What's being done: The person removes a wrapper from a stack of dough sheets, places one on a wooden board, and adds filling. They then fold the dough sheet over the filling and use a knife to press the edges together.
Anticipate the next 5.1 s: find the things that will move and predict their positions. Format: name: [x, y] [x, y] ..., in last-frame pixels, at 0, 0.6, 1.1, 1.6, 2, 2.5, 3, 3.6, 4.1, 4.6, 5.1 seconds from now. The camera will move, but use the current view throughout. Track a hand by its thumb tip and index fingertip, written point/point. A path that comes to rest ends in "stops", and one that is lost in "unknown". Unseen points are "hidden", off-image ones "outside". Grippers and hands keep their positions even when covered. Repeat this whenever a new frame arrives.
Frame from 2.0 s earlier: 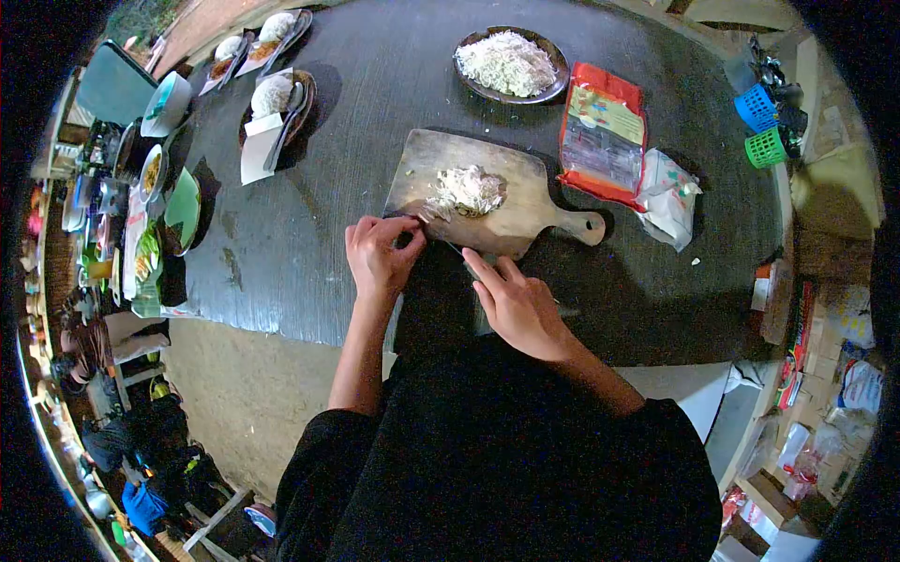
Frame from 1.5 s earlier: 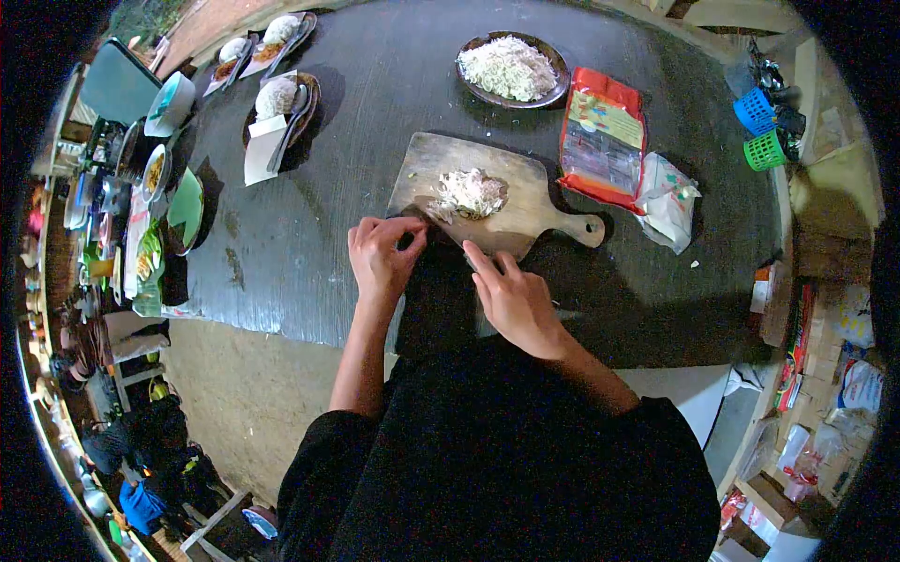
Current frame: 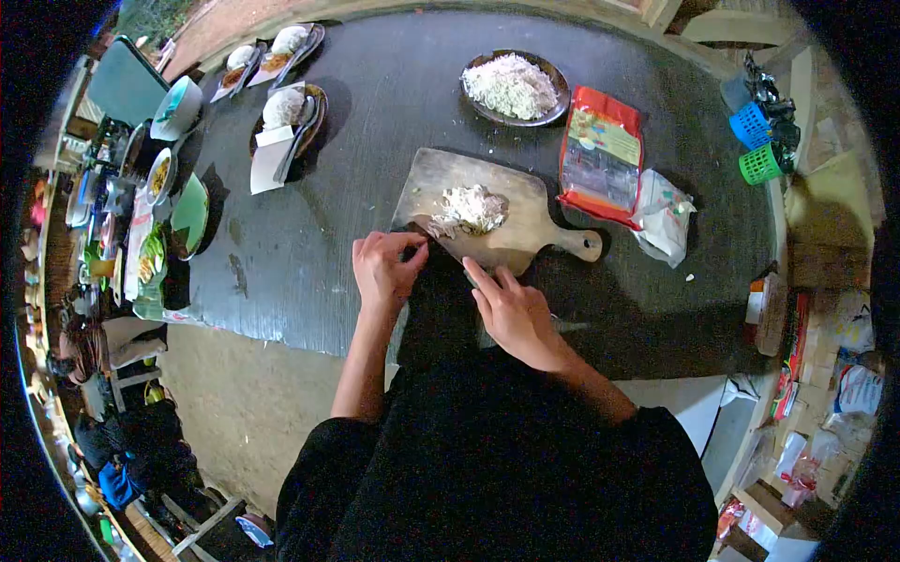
right hand: [476, 293]/[468, 257] [477, 299]/[467, 261] [479, 306]/[472, 268] [477, 304]/[469, 264] [475, 301]/[465, 264] [484, 304]/[475, 265] [482, 306]/[472, 268] [487, 311]/[477, 271] [481, 300]/[474, 260] stops

